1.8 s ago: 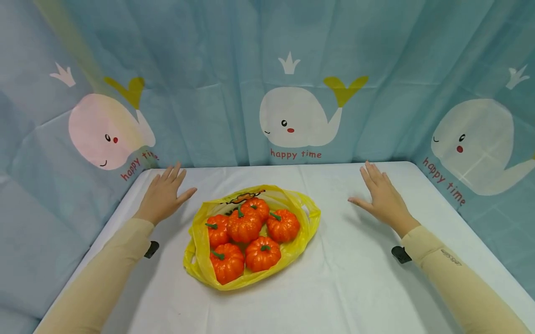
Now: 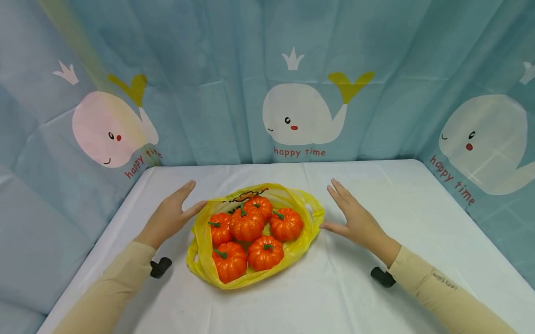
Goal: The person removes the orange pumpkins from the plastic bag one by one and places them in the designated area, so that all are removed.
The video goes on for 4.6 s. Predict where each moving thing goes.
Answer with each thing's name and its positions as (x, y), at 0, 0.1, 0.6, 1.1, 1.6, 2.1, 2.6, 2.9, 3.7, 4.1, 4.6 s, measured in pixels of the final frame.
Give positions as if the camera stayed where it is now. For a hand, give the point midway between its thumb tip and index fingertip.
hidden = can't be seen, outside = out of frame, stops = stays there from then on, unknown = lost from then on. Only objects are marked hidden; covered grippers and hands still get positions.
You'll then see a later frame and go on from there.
left hand: (192, 194) (193, 195) (196, 200) (198, 202) (197, 203) (198, 206) stops
right hand: (321, 208) (319, 209) (308, 214) (297, 217) (285, 220) (274, 222) (264, 222) (257, 222) (244, 223) stops

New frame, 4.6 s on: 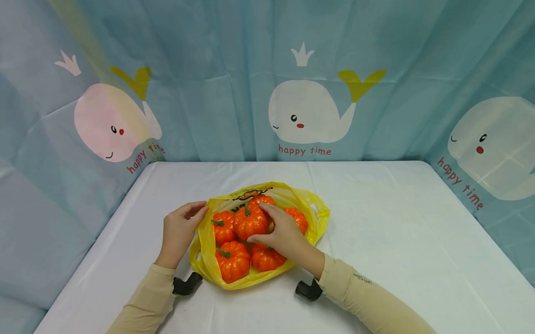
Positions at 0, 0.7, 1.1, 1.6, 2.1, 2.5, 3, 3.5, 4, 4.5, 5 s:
orange pumpkin: (251, 223) (251, 223) (260, 217) (280, 214) (305, 209) (318, 208) (335, 208) (349, 205) (356, 203) (358, 205) (359, 209)
right hand: (246, 223) (246, 222) (255, 217) (278, 214) (304, 211) (317, 210) (335, 208) (351, 205) (359, 203) (362, 205) (362, 207)

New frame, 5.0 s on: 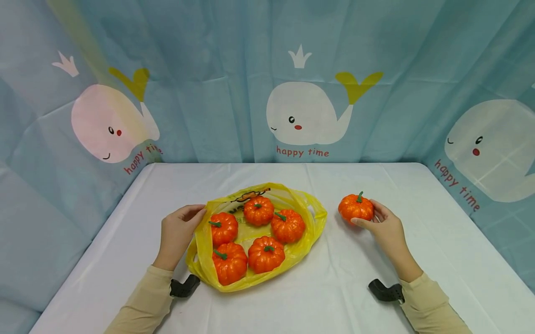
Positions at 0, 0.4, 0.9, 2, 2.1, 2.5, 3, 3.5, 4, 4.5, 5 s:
right hand: (360, 209) (360, 212) (360, 214) (360, 214) (360, 214) (359, 214) (364, 210) (356, 208) (336, 219) (314, 224) (295, 226)

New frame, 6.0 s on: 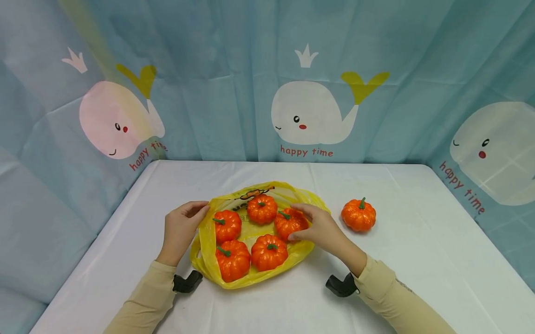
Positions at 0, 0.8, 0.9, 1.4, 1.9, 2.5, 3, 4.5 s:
orange pumpkin: (291, 225) (291, 225) (291, 224) (290, 224) (289, 223) (292, 217) (302, 213) (367, 208)
right hand: (284, 222) (286, 223) (286, 222) (286, 222) (285, 222) (287, 216) (299, 213) (367, 206)

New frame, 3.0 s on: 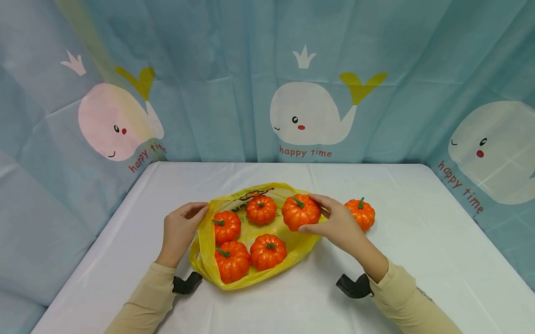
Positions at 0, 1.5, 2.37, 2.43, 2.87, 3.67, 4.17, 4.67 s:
orange pumpkin: (301, 213) (366, 208) (397, 207) (399, 207) (405, 205) (405, 210) (403, 213) (401, 215)
right hand: (298, 213) (366, 206) (402, 205) (404, 204) (411, 202) (411, 208) (408, 211) (406, 212)

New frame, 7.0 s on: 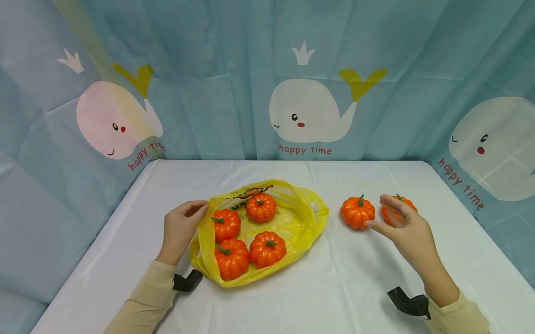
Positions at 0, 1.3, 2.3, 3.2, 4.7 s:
orange pumpkin: (267, 250) (267, 250) (267, 250) (267, 250) (285, 228)
right hand: (372, 209) (300, 230) (268, 240) (260, 246) (279, 226)

